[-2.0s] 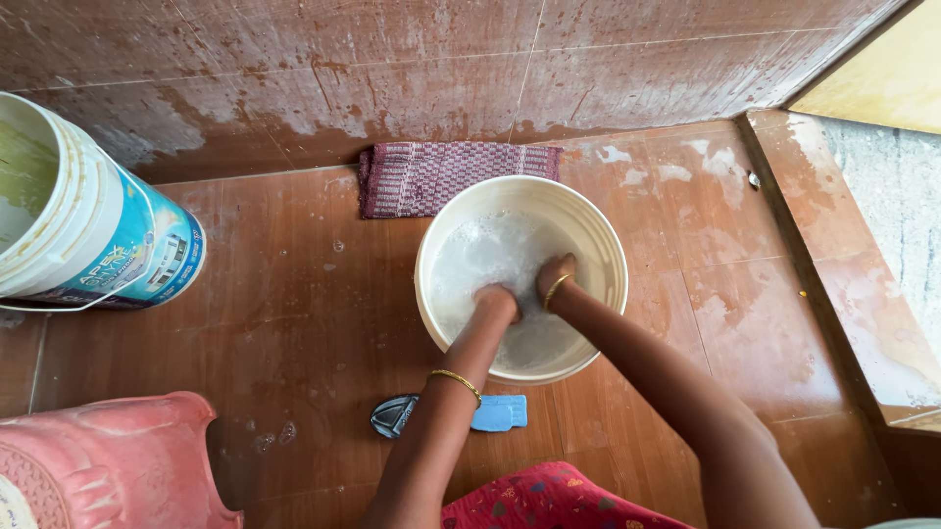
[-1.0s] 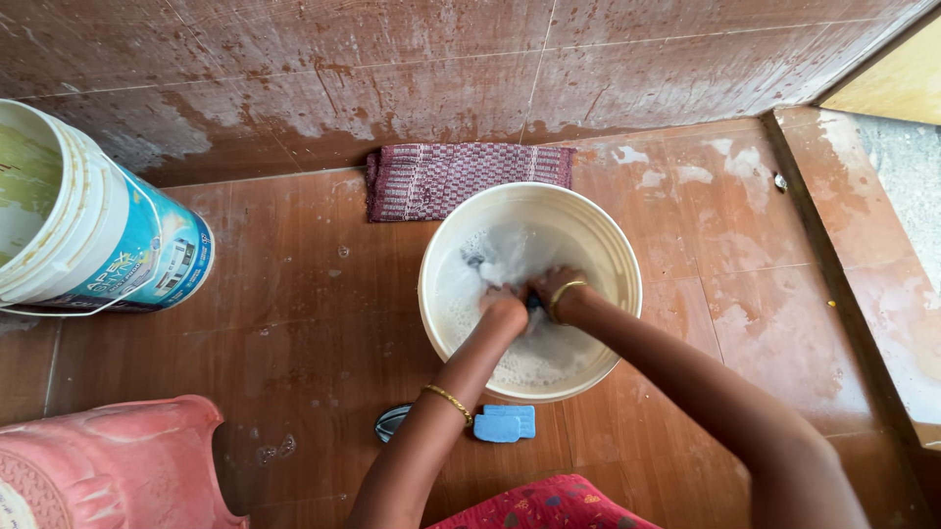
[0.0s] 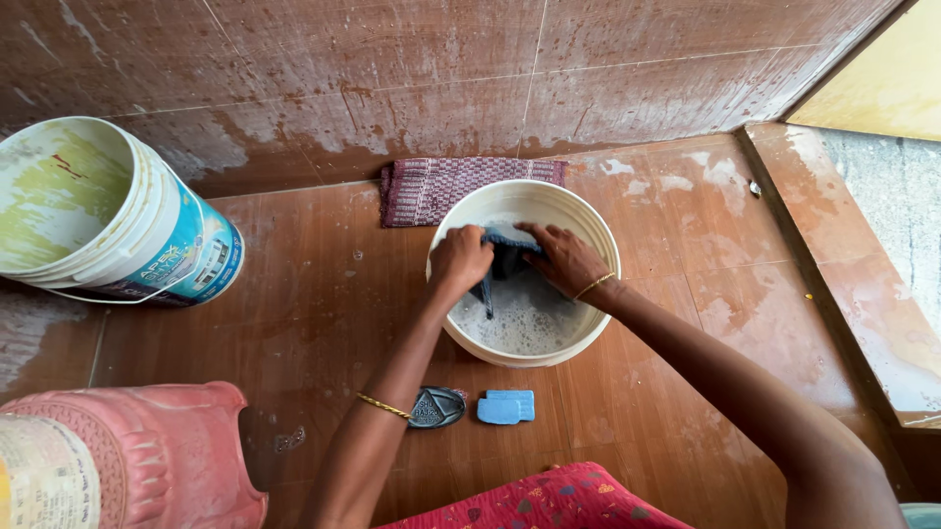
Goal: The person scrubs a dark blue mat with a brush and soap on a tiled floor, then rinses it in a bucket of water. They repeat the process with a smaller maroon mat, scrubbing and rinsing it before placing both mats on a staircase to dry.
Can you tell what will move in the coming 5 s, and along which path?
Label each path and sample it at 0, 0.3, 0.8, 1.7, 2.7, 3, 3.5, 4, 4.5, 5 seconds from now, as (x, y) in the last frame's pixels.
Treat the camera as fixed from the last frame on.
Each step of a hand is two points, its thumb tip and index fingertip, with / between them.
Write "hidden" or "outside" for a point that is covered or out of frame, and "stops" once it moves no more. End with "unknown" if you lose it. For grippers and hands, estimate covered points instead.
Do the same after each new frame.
dark blue mat: (504, 257) (492, 278) (568, 277) (539, 244) (545, 312) (534, 304) (499, 277) (502, 302) (526, 287) (439, 272)
left hand: (490, 247)/(481, 241) (507, 328)/(487, 283) (488, 315)/(488, 315) (481, 309)/(477, 275) (469, 338)/(467, 327) (465, 340)/(460, 316) (465, 338)/(437, 289) (461, 334)/(420, 288) (454, 335)/(432, 287) (440, 338)/(430, 287)
right hand: (525, 267)/(517, 223) (526, 304)/(509, 268) (516, 318)/(517, 310) (579, 183)/(552, 176) (502, 318)/(500, 304) (517, 316)/(514, 307) (519, 207)/(511, 202) (501, 247)/(496, 237) (460, 317)/(461, 300) (446, 282)/(450, 272)

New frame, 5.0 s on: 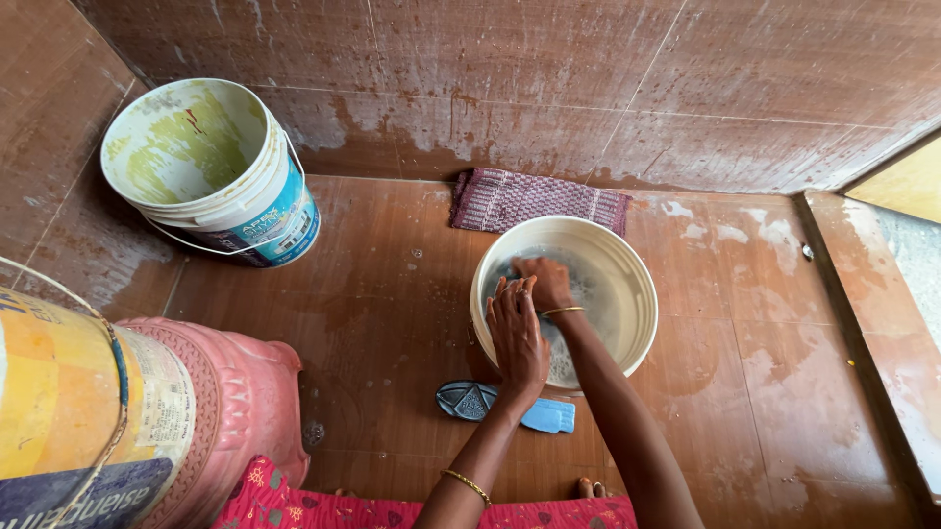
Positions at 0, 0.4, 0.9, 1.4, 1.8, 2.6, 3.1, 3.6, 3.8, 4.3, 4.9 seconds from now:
dark blue mat: (509, 272) (579, 284) (537, 293) (638, 185) (644, 189) (297, 149) (260, 190) (241, 193) stops
maroon patterned mat: (540, 200) (540, 200) (540, 200) (540, 200) (540, 200) (540, 200) (540, 200) (540, 200) (540, 200) (540, 200) (554, 181)
left hand: (528, 325)/(532, 276) (527, 326)/(532, 279) (533, 319)/(512, 279) (603, 327)/(545, 257) (484, 213)/(489, 188) (216, 113)/(243, 97) (259, 193)/(213, 149) (355, 183)/(349, 160) (430, 228)/(440, 207) (474, 223)/(476, 214) (509, 145)/(507, 144)
right hand: (516, 282)/(520, 273) (525, 304)/(532, 299) (545, 288)/(542, 273) (750, 118)/(747, 107) (844, 133)/(836, 133) (551, 237)/(559, 204) (547, 261)/(544, 239) (595, 239)/(599, 199) (587, 245)/(590, 208) (585, 232)/(590, 193) (583, 212)/(591, 186)

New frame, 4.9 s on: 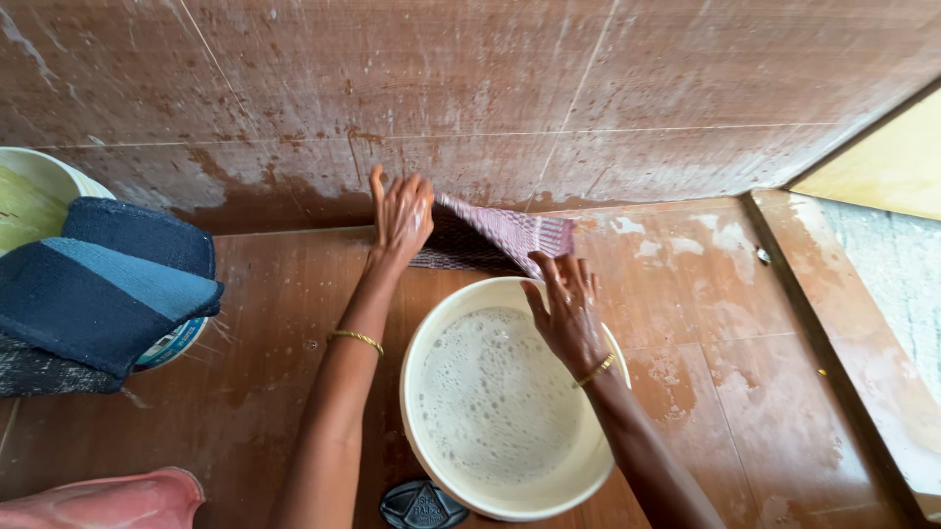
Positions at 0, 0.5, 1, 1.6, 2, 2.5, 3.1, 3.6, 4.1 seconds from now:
maroon patterned mat: (488, 235) (499, 237) (569, 260) (521, 378) (529, 352) (540, 345) (515, 381) (532, 380) (508, 387)
left hand: (429, 195)/(426, 193) (511, 44)/(509, 44) unknown
right hand: (525, 284)/(531, 252) (521, 305)/(534, 277) (613, 310)/(615, 290) (562, 349)/(559, 314) (509, 369)/(505, 352) (492, 362)/(490, 349) (507, 405)/(509, 343) (610, 260)/(608, 236) (518, 390)/(513, 333)

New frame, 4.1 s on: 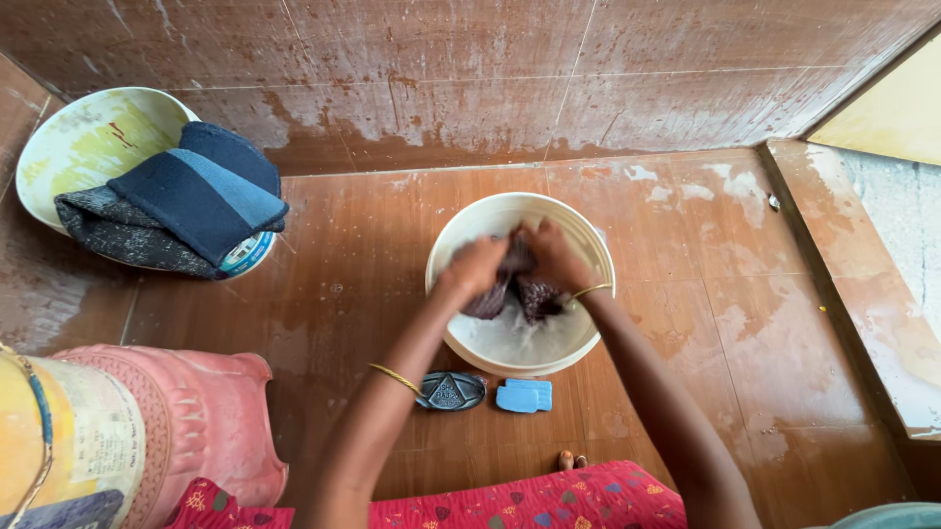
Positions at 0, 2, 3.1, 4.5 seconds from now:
maroon patterned mat: (515, 282) (515, 173) (496, 267) (518, 245)
left hand: (491, 267)/(505, 242) (504, 79)/(479, 47) (505, 264)/(505, 265) (483, 183)/(478, 169)
right hand: (522, 279)/(518, 233) (602, 88)/(600, 41) (514, 247)/(521, 227) (577, 174)/(581, 154)

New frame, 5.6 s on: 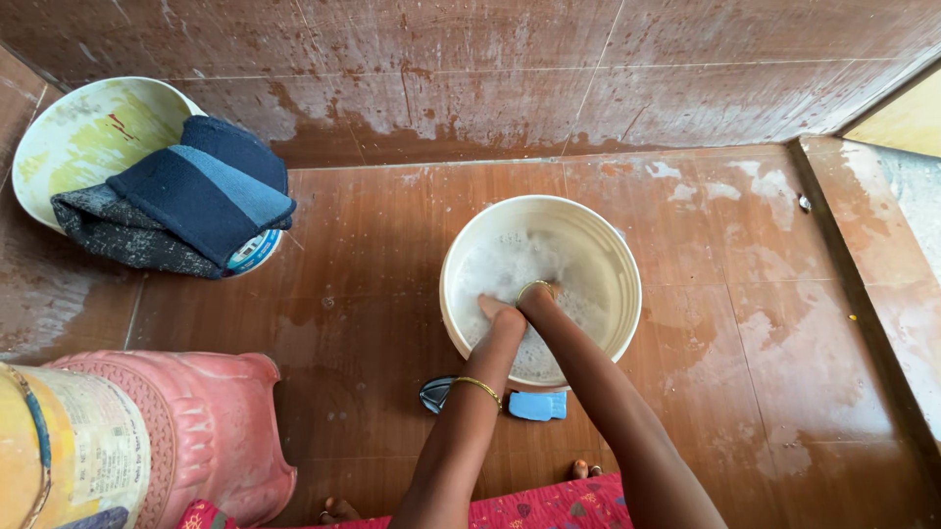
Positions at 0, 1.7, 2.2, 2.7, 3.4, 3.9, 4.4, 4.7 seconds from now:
maroon patterned mat: hidden (389, 138) (209, 141) (177, 163) stops
blue soap bar: (537, 404) (537, 404) (537, 404) (537, 404) (537, 404) (537, 404) (516, 400) (498, 362)
cream plastic wash bucket: (541, 291) (541, 291) (541, 291) (541, 291) (534, 270) (527, 235) stops
left hand: (512, 324)/(504, 305) outside outside (314, 203)/(290, 192) (423, 362)/(412, 331) (400, 372)/(381, 340) (404, 370)/(386, 340) (387, 371)/(368, 344)
right hand: (525, 305)/(522, 295) (519, 228)/(541, 184) (502, 255)/(511, 221) (443, 276)/(435, 250) (470, 344)/(452, 319) (461, 345)/(439, 339) (531, 419)/(506, 390) (497, 376)/(486, 357)

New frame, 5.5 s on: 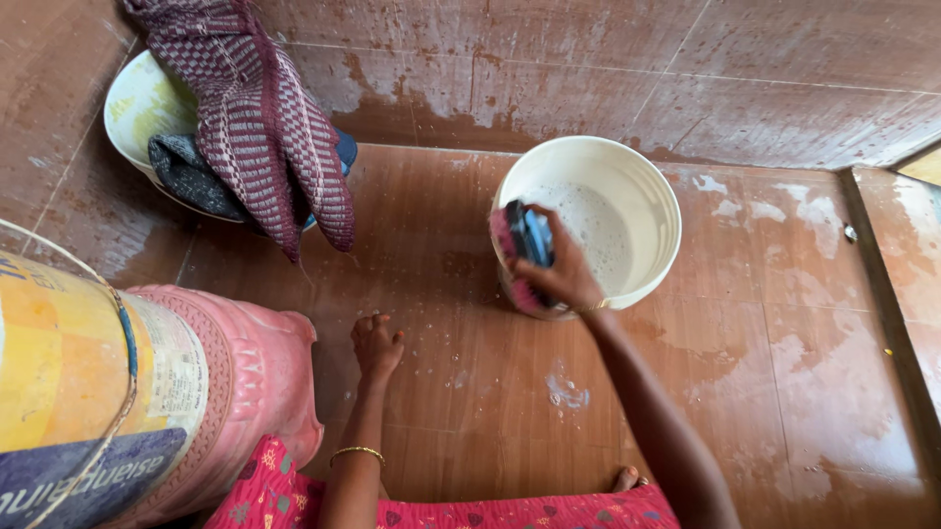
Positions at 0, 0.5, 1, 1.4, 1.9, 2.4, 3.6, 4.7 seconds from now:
black scrub brush with pink bristles: (518, 250) (543, 229) (564, 212) (691, 171) (706, 337) (687, 363) stops
blue soap bar: (538, 238) (564, 224) (585, 212) (731, 178) (718, 337) hidden (688, 372) (688, 372)
left hand: (400, 333)/(384, 316) (451, 265)/(438, 251) (448, 266)/(437, 255) (477, 235)/(467, 226) (468, 243)/(459, 241) (436, 246)/(420, 241) (414, 264)/(407, 260) (410, 229)/(395, 222)
right hand: (515, 269)/(536, 214) (537, 277)/(543, 247) (559, 208)/(565, 193) (699, 174)/(681, 143) (684, 320)/(721, 309) (730, 237)/(725, 238) (553, 226)/(559, 232) (437, 215)/(439, 208)

